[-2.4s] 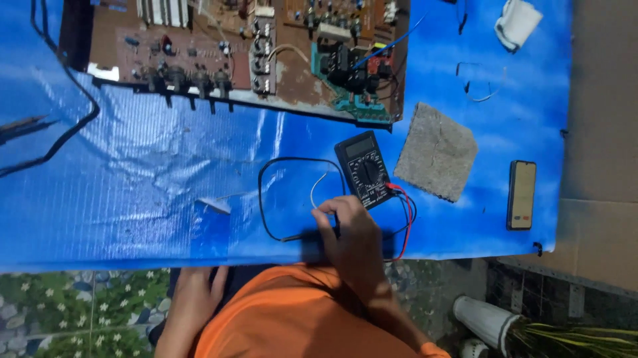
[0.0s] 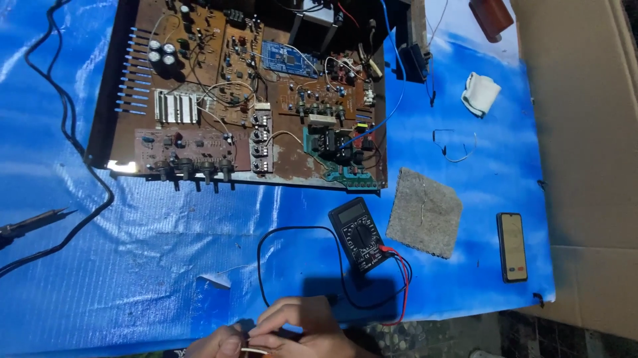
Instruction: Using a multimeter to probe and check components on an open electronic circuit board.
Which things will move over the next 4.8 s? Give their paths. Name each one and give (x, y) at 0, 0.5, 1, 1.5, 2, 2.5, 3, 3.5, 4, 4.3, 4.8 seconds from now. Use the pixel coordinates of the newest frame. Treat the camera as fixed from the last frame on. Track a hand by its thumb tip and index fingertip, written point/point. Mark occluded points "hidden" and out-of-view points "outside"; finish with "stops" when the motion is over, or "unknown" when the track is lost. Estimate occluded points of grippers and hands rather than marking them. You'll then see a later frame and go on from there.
short white wire: (253, 349) (208, 344) (231, 348) (253, 338) (235, 324) (224, 331) (225, 329) (224, 305) (221, 304) (222, 304) (232, 301)
right hand: (257, 346)/(260, 332) (254, 342)/(252, 316) (257, 346)/(249, 324) (249, 332)/(253, 328) (246, 331)/(243, 334) (223, 343)/(226, 334) (231, 345)/(224, 332) (262, 238)/(261, 208) (234, 189)/(232, 172) (223, 173)/(219, 164) (237, 173)/(232, 154)

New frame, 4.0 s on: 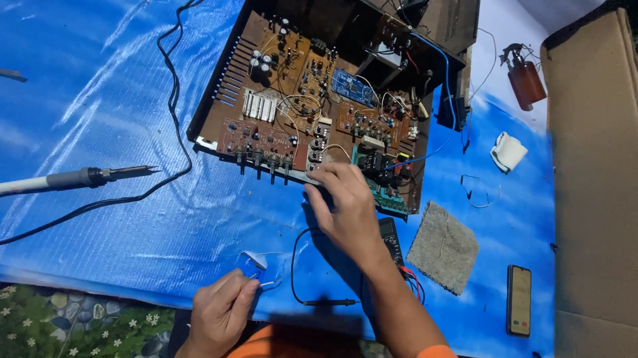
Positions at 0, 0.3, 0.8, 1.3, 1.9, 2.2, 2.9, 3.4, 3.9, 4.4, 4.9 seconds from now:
short white wire: (266, 284) (267, 284) (270, 286) (269, 286) (269, 287) (272, 292) (282, 305) (372, 241) (513, 180) (557, 132) hidden
left hand: (256, 283)/(252, 302) (257, 283)/(251, 301) (256, 288)/(252, 305) (256, 284)/(252, 304) (254, 284)/(253, 297) (253, 283)/(254, 296) (255, 291)/(254, 303) (234, 278)/(238, 295) (241, 278)/(240, 301) (246, 277)/(243, 302) (248, 276)/(249, 294)
right hand: (309, 187)/(311, 173) (298, 173)/(298, 165) (307, 176)/(309, 160) (303, 177)/(305, 166) (276, 236)/(272, 221) (276, 287)/(269, 284) (305, 315)/(312, 313) (382, 270)/(379, 266) (485, 205)/(493, 197) (514, 164)/(520, 159) (469, 132)/(479, 115)

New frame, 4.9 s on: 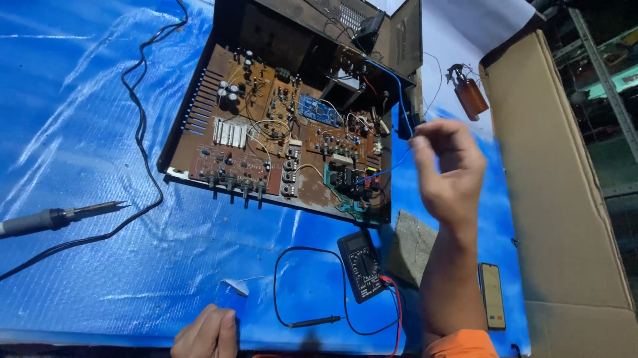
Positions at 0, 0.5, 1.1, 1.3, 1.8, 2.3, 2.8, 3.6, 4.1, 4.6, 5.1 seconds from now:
left hand: (231, 309)/(233, 328) (225, 300)/(225, 297) (232, 293)/(224, 274) (246, 272)/(243, 259) (210, 260)/(213, 253) (150, 267)/(151, 265) (148, 267)/(149, 265) (145, 265)/(145, 264) (144, 266)/(144, 265) (144, 263)/(143, 262) (137, 268)/(136, 266)
right hand: (416, 145)/(421, 131) (258, 276)/(248, 265) (320, 71)/(323, 67) (324, 67)/(324, 66) (323, 63)/(323, 59) (325, 61)/(328, 58) (325, 58)/(327, 57) (323, 55)/(327, 52) (317, 51)/(324, 52) (227, 286)/(238, 252) (233, 290)/(234, 286)

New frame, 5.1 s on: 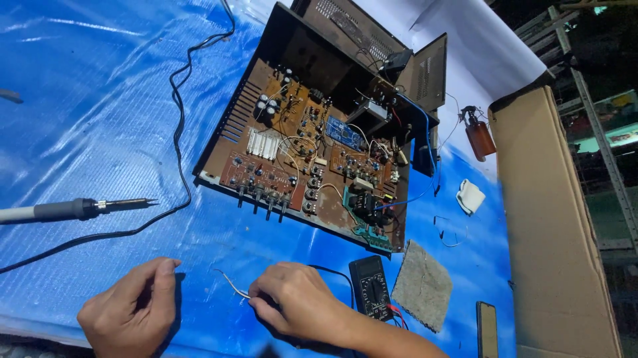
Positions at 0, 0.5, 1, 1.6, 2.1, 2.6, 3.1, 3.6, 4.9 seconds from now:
short white wire: (235, 288) (275, 248) (291, 261) (289, 268) (287, 269) (333, 193) (347, 82) (315, 71) hidden
left hand: (167, 267)/(167, 265) (150, 273)/(155, 269) (263, 291)/(261, 283) (281, 293)/(276, 302) (276, 304)/(272, 313) (225, 299)/(231, 296) (160, 303)/(160, 301) (159, 308)/(160, 310) (163, 316)/(151, 317)
right hand: (257, 302)/(258, 298) (291, 265)/(291, 266) (300, 264)/(295, 257) (303, 255)/(299, 247) (298, 257)/(298, 249) (345, 194)/(346, 185) (349, 89)/(349, 87) (323, 79)/(318, 75) (316, 73)/(305, 56)

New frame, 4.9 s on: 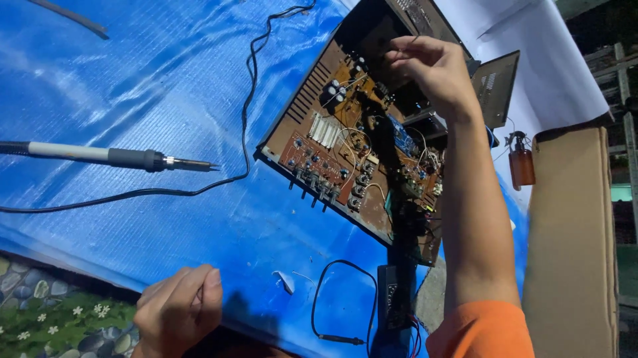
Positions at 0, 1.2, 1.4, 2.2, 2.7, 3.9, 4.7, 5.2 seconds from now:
short white wire: hidden (371, 59) (374, 60) (381, 64) (383, 62) (366, 67) (367, 77) (378, 67)
left hand: (207, 269)/(200, 268) (210, 267)/(212, 283) (209, 265)/(211, 280) (208, 269)/(210, 287) stops
right hand: (401, 62)/(394, 43) (379, 67)/(381, 62) (378, 71)/(381, 66) (378, 77)/(383, 75) (380, 74)/(387, 73) (376, 75)/(383, 77) (376, 87)/(377, 82) (380, 85)/(383, 86)

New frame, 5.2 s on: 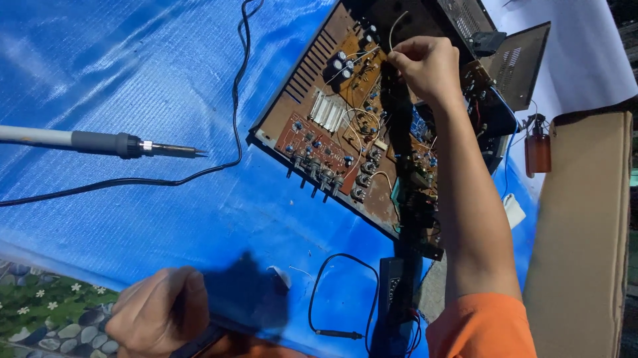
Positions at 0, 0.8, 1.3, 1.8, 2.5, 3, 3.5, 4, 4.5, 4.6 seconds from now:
right hand: (393, 55)/(396, 55) (399, 40)/(395, 32) (394, 42)/(391, 36) (396, 44)/(393, 38) (396, 46)/(393, 40) (394, 53)/(390, 45) (388, 54)/(391, 48) (392, 50)/(395, 54) stops

